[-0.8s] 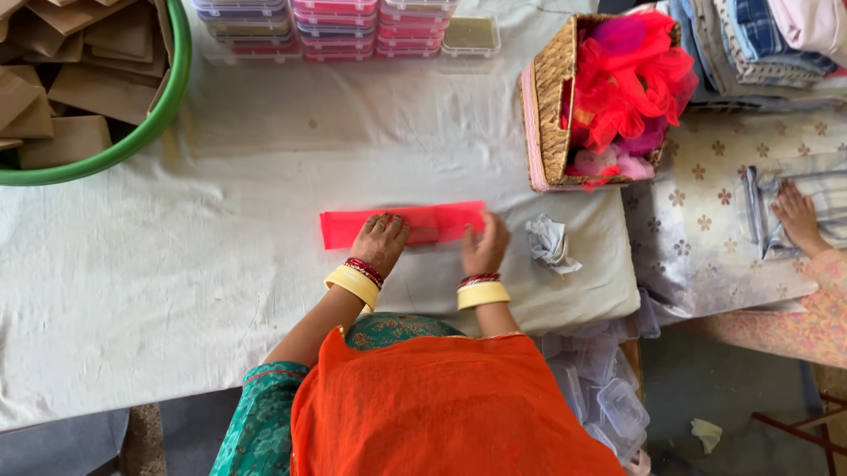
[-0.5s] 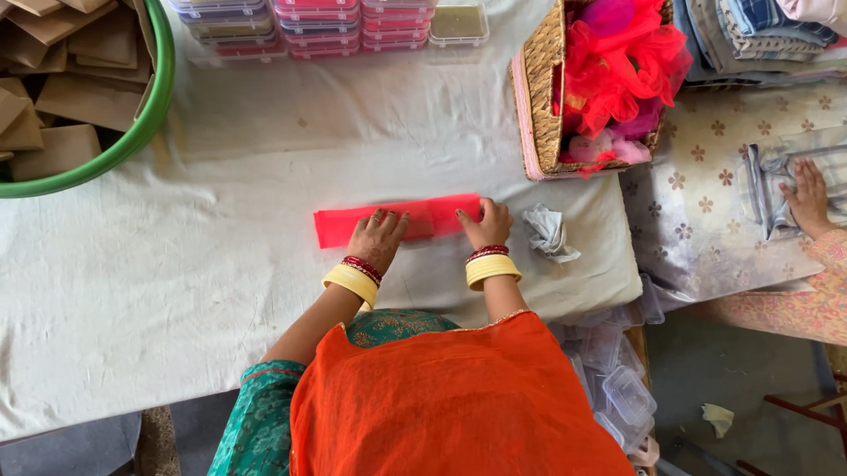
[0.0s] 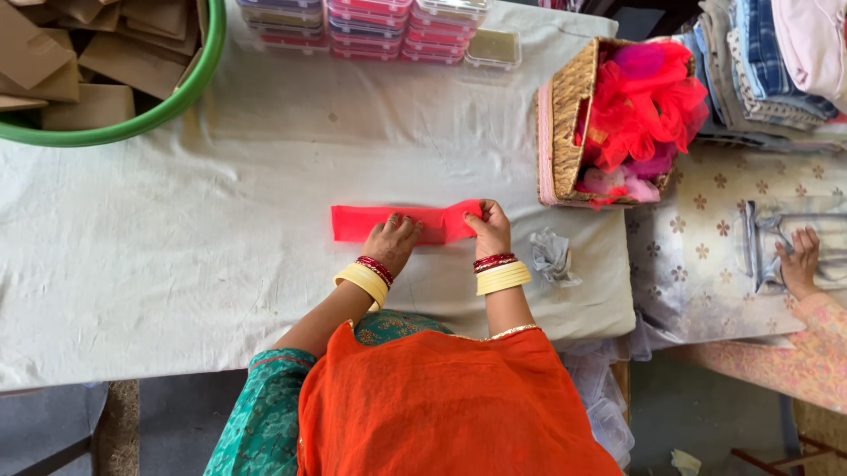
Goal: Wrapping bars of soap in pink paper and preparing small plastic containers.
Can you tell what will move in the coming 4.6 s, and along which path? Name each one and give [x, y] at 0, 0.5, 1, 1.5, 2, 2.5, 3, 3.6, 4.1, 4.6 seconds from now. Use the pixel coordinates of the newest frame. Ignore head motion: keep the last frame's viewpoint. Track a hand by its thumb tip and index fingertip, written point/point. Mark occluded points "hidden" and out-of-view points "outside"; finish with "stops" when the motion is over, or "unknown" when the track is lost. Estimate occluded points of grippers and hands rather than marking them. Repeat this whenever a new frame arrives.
soap bar in pink wrapping paper: [409, 223] [411, 225] [412, 229] [406, 224] [391, 224] [392, 228] [390, 232] stops
left hand: [407, 240]/[417, 220] [413, 242]/[436, 208] [413, 254]/[443, 223] [417, 247]/[440, 227] [410, 243]/[407, 206] [398, 232]/[405, 212] [411, 238]/[397, 226] [398, 238]/[391, 231] [407, 228]/[402, 223] [397, 227]/[387, 230]
right hand: [467, 213]/[475, 205] [476, 213]/[483, 205] [479, 221]/[479, 225] [452, 211]/[454, 207] [438, 204]/[426, 207] [454, 218]/[440, 201] [460, 221]/[441, 206] [423, 235]/[422, 214] [420, 242]/[418, 215] [415, 242]/[414, 217]

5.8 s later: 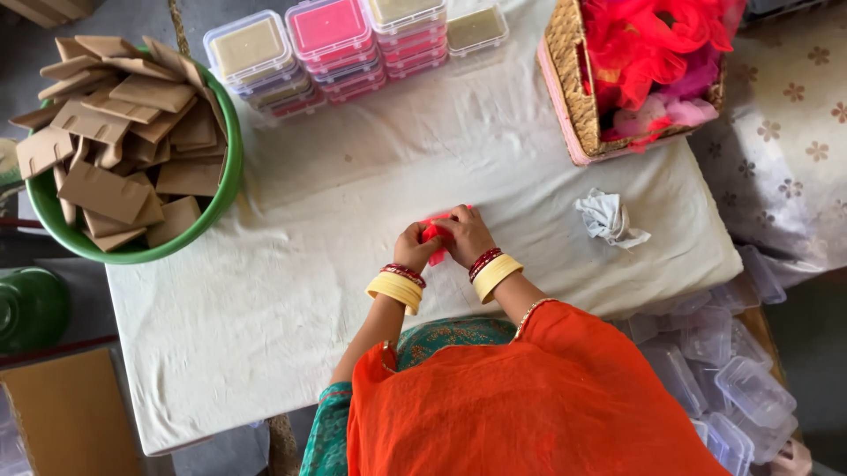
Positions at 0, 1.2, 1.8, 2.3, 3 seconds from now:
soap bar in pink wrapping paper: [435, 237] [443, 237] [448, 239] [443, 255] [409, 259]
left hand: [438, 237]/[433, 234] [439, 242]/[425, 220] [449, 256]/[436, 234] [456, 281]/[445, 248] [327, 241]/[332, 241]
right hand: [444, 238]/[433, 223] [460, 240]/[471, 223] [463, 242]/[464, 221] [476, 256]/[463, 249] [684, 348]/[713, 351]

